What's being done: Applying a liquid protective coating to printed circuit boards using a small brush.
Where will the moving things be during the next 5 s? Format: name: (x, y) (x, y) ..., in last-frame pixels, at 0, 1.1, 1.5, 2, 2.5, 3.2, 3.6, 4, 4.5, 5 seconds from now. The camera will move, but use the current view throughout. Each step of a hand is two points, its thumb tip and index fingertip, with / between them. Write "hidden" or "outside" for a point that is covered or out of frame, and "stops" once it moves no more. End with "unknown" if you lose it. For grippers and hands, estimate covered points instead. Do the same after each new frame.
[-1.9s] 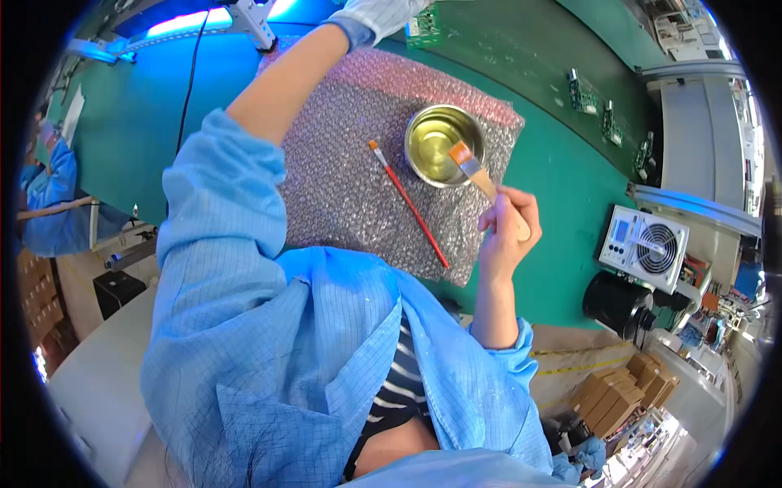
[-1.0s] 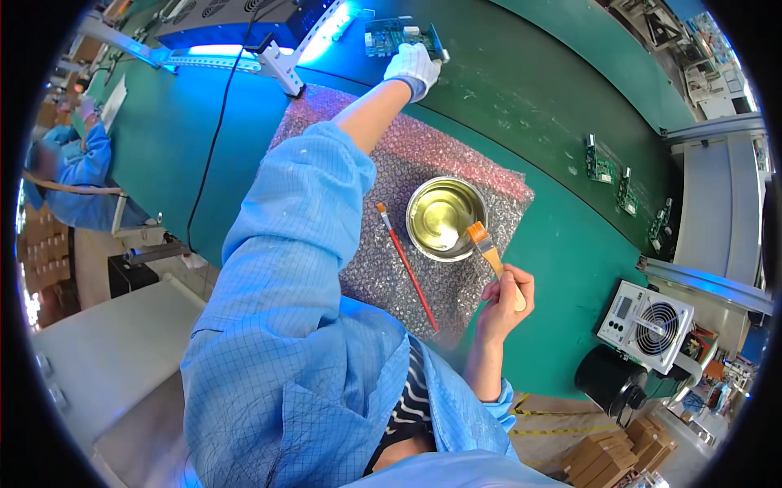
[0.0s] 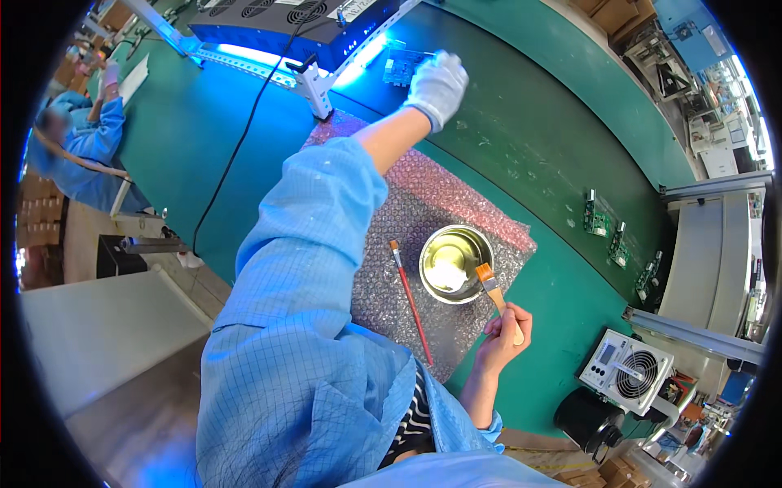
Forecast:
wide brush with wooden handle: (497, 296) (515, 321) (520, 331) (495, 313) (480, 296) (515, 311) (483, 291) (473, 285) (470, 301) (458, 290)
green circuit board: (595, 217) (595, 217) (571, 201) (444, 126) (442, 186) (429, 237) (429, 264) (428, 273) (433, 259) (434, 266)
left hand: (447, 78)/(446, 73) (578, 205)/(595, 193) (558, 188)/(549, 180) (429, 110)/(420, 99) (421, 146)/(427, 155) (424, 203)/(442, 194) (444, 225)/(448, 221) (444, 240)/(451, 232) (444, 226)/(449, 214) (454, 236)/(453, 221)
right hand: (511, 309)/(508, 306) (525, 335)/(522, 331) (528, 342)/(525, 338) (507, 322)/(502, 319) (488, 298)/(484, 297) (527, 320)/(523, 315) (485, 308)/(489, 293) (474, 295)/(474, 284) (473, 307)/(474, 298) (458, 298)/(460, 289)

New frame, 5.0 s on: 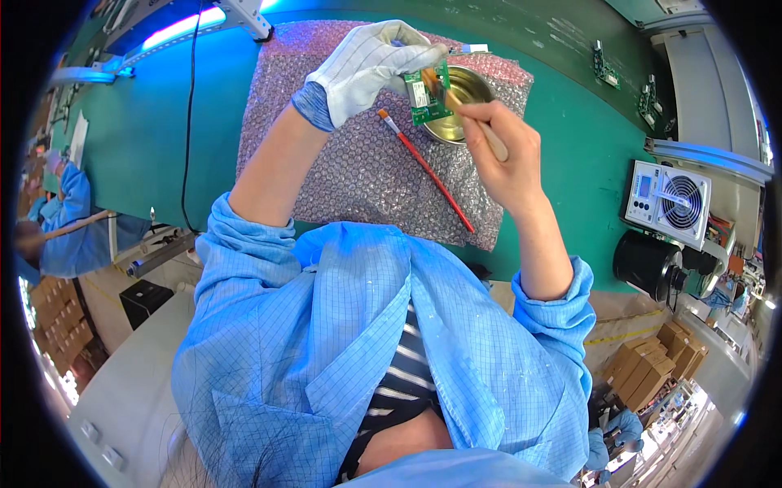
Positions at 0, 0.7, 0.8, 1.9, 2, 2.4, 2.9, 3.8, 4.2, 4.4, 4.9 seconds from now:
wide brush with wooden handle: (466, 115) (491, 123) (489, 109) (471, 126) (488, 127) (517, 140) (578, 176) (509, 135) (506, 135) (533, 143) (531, 132)
green circuit board: (428, 93) (421, 89) (429, 92) (418, 29) (407, 2) outside outside hidden hidden hidden hidden
green circuit board: (605, 70) (605, 70) (605, 70) (605, 70) (605, 70) (605, 70) (605, 70) (418, 38) (373, 80) (404, 80) (442, 107)
left hand: (436, 56)/(431, 54) (424, 53)/(421, 50) (426, 58)/(426, 56) outside outside outside (571, 38)/(550, 30) (383, 23)/(393, 26) (333, 58)/(350, 55) (366, 56)/(385, 48) (427, 92)/(455, 68)
right hand: (470, 123)/(467, 112) (499, 130)/(494, 122) (497, 119)/(492, 110) (487, 130)/(480, 128) (503, 134)/(495, 130) (538, 149)/(531, 146) (592, 193)/(586, 188) (523, 139)/(515, 138) (519, 133)/(511, 134) (546, 139)/(537, 139) (549, 142)/(544, 130)

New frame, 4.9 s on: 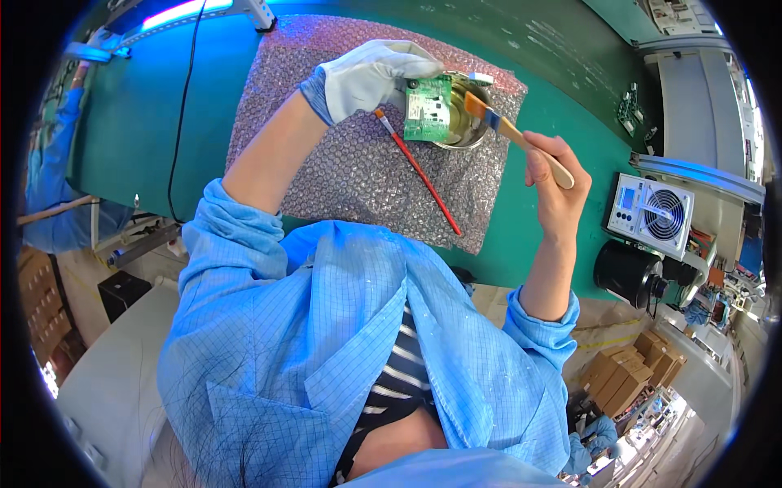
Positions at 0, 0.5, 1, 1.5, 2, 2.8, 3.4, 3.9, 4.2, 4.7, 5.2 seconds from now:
wide brush with wooden handle: (517, 137) (489, 125) (493, 135) (474, 125) (472, 144) (477, 142) (473, 138) (536, 173) (543, 172) (548, 164) (551, 153)
green circuit board: (429, 109) (433, 123) (439, 100) (440, 104) (435, 100) (435, 77) (415, 40) outside stops
left hand: (415, 93)/(445, 71) (448, 82)/(448, 83) (439, 62)/(442, 63) (449, 69)/(444, 66) (443, 68)/(436, 63) (415, 47)/(419, 46) (402, 10)/(396, 10) outside (313, 26)/(307, 9) (224, 122)/(212, 116) (226, 119)/(220, 124)
right hand: (534, 148)/(529, 135) (494, 134)/(490, 123) (506, 142)/(502, 134) (478, 132)/(476, 121) (473, 146)/(471, 136) (487, 142)/(482, 137) (493, 142)/(486, 140) (549, 188)/(545, 178) (553, 192)/(549, 181) (558, 184)/(553, 174) (562, 169)/(556, 157)

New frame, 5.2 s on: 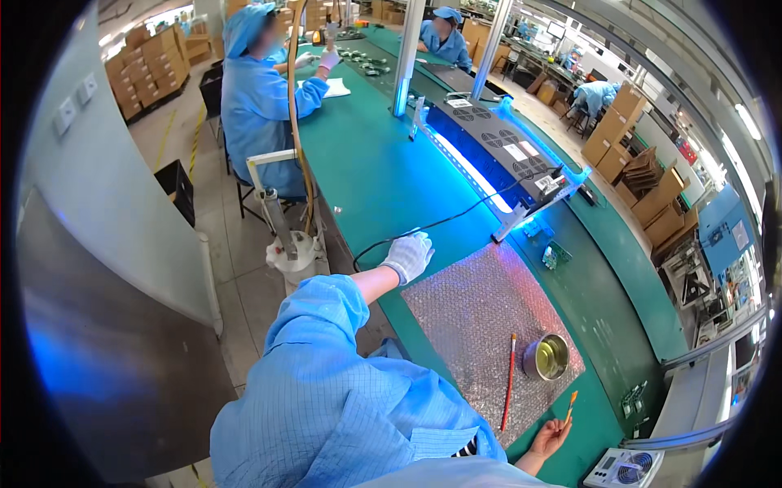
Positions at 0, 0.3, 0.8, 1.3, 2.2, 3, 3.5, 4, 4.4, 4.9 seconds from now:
left hand: (432, 251)/(424, 248) (432, 253)/(424, 249) (432, 254)/(426, 251) (427, 259)/(428, 250) (426, 257)/(428, 249) (428, 257)/(431, 248) (426, 256)/(429, 248) (461, 252)/(463, 245) (484, 245)/(479, 241) (475, 231)/(467, 223)

